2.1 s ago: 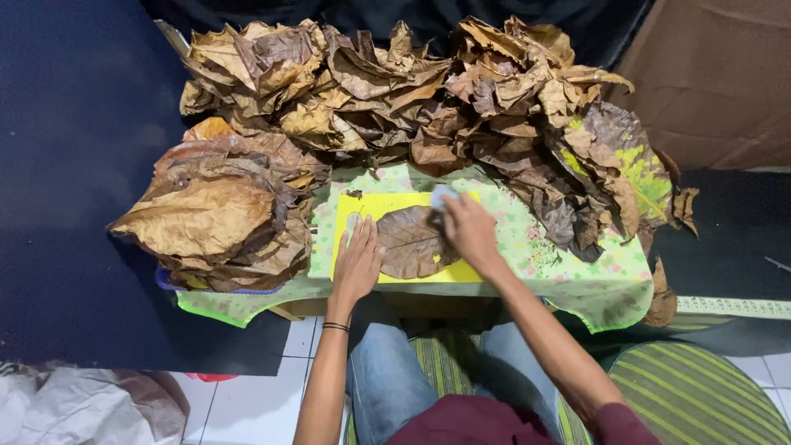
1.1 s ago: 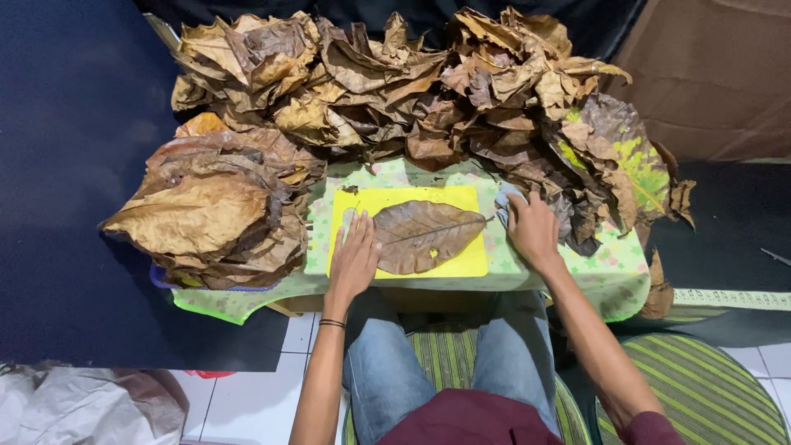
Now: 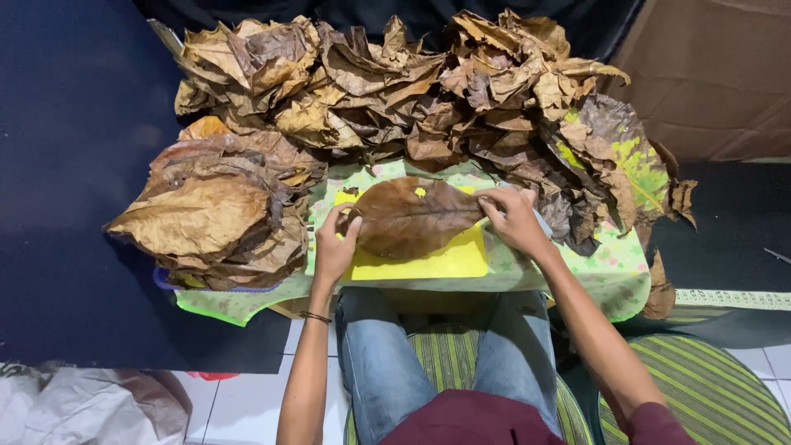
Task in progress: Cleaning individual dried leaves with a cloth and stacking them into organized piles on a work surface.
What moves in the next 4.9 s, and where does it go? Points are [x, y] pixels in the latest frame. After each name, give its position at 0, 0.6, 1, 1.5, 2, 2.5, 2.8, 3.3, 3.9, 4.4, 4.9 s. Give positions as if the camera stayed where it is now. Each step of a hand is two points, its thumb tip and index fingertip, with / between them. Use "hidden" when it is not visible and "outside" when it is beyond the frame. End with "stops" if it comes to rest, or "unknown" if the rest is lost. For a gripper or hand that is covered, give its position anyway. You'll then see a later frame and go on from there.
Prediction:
light blue cloth: [531, 205] [506, 196] [495, 177] [351, 222] [447, 196] [388, 197] [371, 211] [466, 181] [385, 207] [449, 180] [384, 221]
left hand: [356, 219]/[355, 205] [374, 240]/[367, 219] [381, 247]/[366, 219] [367, 253]/[362, 231] [381, 245]/[365, 216] [382, 245]/[366, 218] [379, 245]/[366, 219] [382, 245]/[366, 217] [380, 247]/[364, 219] [379, 246]/[366, 217] [366, 243]/[366, 218]
right hand: [482, 202]/[471, 197] [501, 209]/[519, 193] [499, 190]/[507, 183] [367, 242]/[354, 229] [456, 214]/[448, 202] [403, 219]/[393, 201] [389, 231]/[374, 219] [476, 213]/[471, 188] [400, 225]/[386, 211] [463, 203]/[453, 180] [402, 240]/[386, 228]

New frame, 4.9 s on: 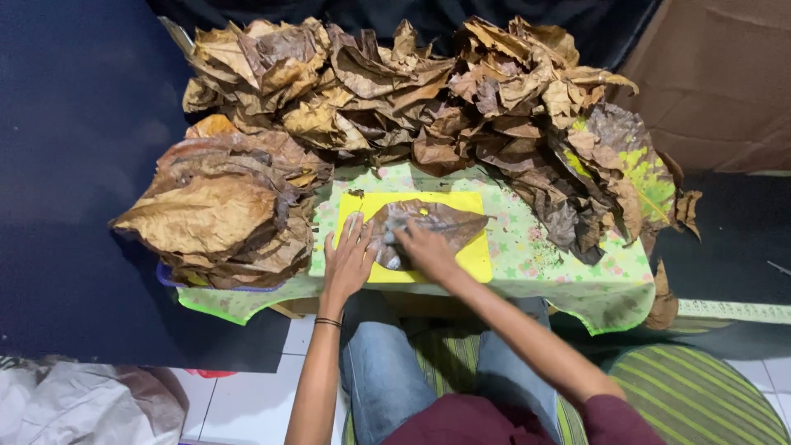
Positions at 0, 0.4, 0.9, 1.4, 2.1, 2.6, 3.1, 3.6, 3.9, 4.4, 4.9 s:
light blue cloth: [394, 227] [482, 206] [373, 233] [477, 211] [420, 213] [441, 187] [411, 215] [419, 198] [367, 226] [474, 193] [376, 226]
right hand: [409, 245]/[393, 233] [484, 228]/[480, 208] [383, 257]/[374, 239] [483, 227]/[476, 209] [434, 226]/[423, 210] [452, 208]/[444, 182] [425, 229]/[414, 213] [429, 215]/[420, 188] [378, 243]/[371, 230] [484, 212]/[479, 197] [380, 246]/[374, 229]

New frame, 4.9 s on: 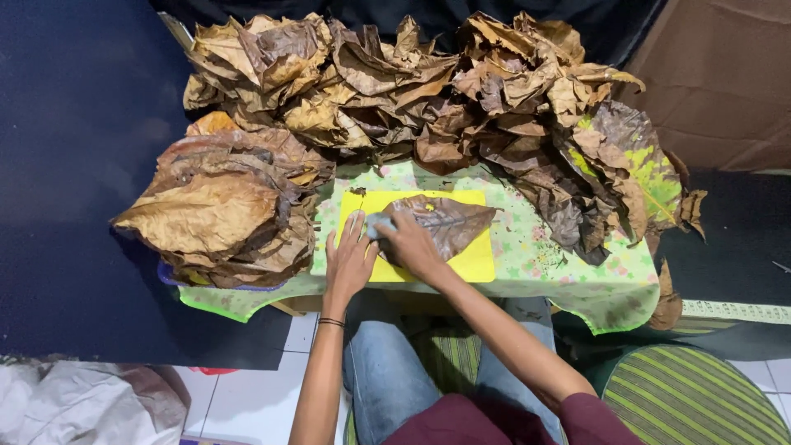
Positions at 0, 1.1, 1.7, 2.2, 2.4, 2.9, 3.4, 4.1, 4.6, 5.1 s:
light blue cloth: [377, 225] [398, 215] [456, 185] [426, 216] [476, 199] [370, 231] [465, 192] [530, 215] stops
glossy brown leaf with a small hole: [433, 229] [428, 232] [421, 233] [425, 231] [425, 231] [432, 229] [423, 231] [425, 233] [412, 198] [240, 162]
left hand: [376, 246]/[374, 227] [376, 244]/[375, 222] [376, 246]/[375, 223] [376, 246]/[375, 222] [377, 245]/[376, 222] [373, 249]/[372, 229] [377, 245]/[376, 222] [382, 234]/[374, 229] [354, 179]/[352, 163] [142, 127]/[136, 100]
right hand: [382, 245]/[375, 228] [405, 232]/[398, 219] [466, 203]/[460, 183] [434, 232]/[425, 214] [477, 222]/[476, 201] [384, 250]/[370, 231] [472, 212]/[468, 194] [469, 214]/[476, 205] [477, 189]/[474, 188] [338, 152]/[332, 155]

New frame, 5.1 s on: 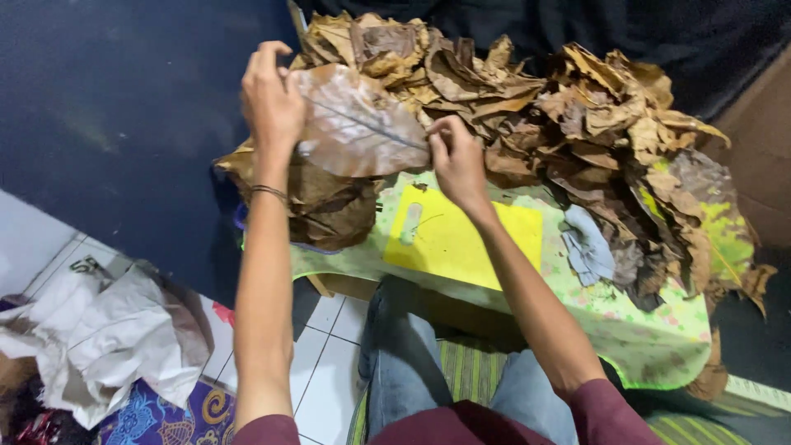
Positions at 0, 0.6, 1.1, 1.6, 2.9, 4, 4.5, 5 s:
glossy brown leaf with a small hole: [356, 122] [300, 163] [295, 178] [278, 168] stops
tan veined dried leaf: hidden hidden hidden hidden [652, 98] [575, 89] [476, 228] [477, 237]
left hand: [284, 78]/[289, 54] [269, 145]/[255, 138] [285, 165]/[273, 158] [414, 94]/[411, 85] [612, 67]/[625, 57] [532, 51]/[548, 36] [442, 208]/[445, 202] [432, 216]/[439, 209]
right hand: [434, 134]/[428, 136] [327, 159]/[336, 153] [327, 188]/[325, 174] [514, 129]/[515, 116] [650, 77]/[653, 72] [605, 72]/[619, 60] [490, 218]/[499, 206] [453, 249]/[453, 224]

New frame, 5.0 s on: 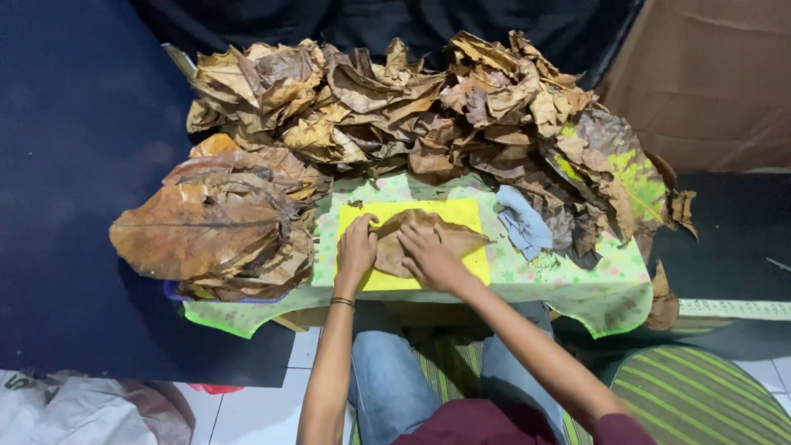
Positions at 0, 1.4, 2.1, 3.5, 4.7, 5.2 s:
light blue cloth: [523, 221] [514, 198] [408, 217] [389, 230] [446, 212] [402, 231]
left hand: [373, 233]/[378, 224] [412, 255]/[385, 226] [408, 258]/[375, 235] [393, 265]/[377, 243] [394, 269]/[379, 246] [397, 269]/[381, 248]
right hand: [400, 261]/[395, 236] [510, 208]/[529, 197] [415, 222]/[412, 210] [389, 254]/[384, 228] [452, 214]/[444, 201] [415, 240]/[400, 214]

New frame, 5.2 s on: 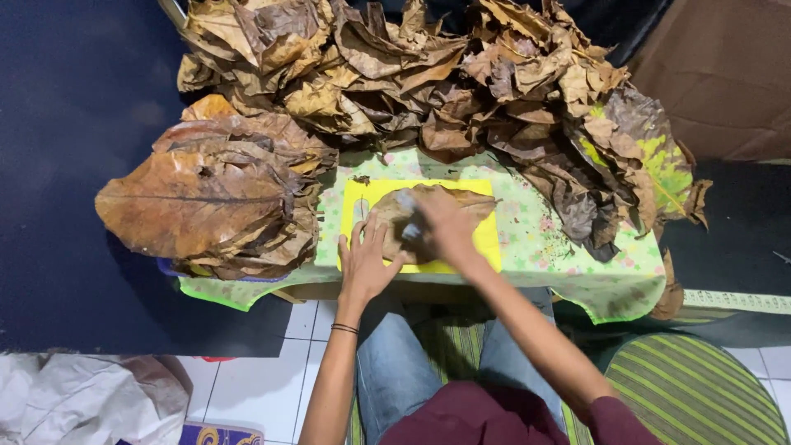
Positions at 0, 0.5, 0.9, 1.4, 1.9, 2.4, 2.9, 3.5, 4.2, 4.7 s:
light blue cloth: [409, 214] [443, 213] [471, 202] [426, 235] [457, 202] [415, 213] [475, 190] [432, 217] [422, 214] [482, 206]
right hand: [423, 224]/[409, 195] [457, 225]/[443, 201] [478, 208]/[472, 185] [437, 238]/[422, 221] [467, 206]/[457, 184] [422, 221]/[409, 199] [485, 196]/[479, 171] [435, 224]/[428, 200] [429, 220]/[419, 197] [492, 213]/[482, 190]

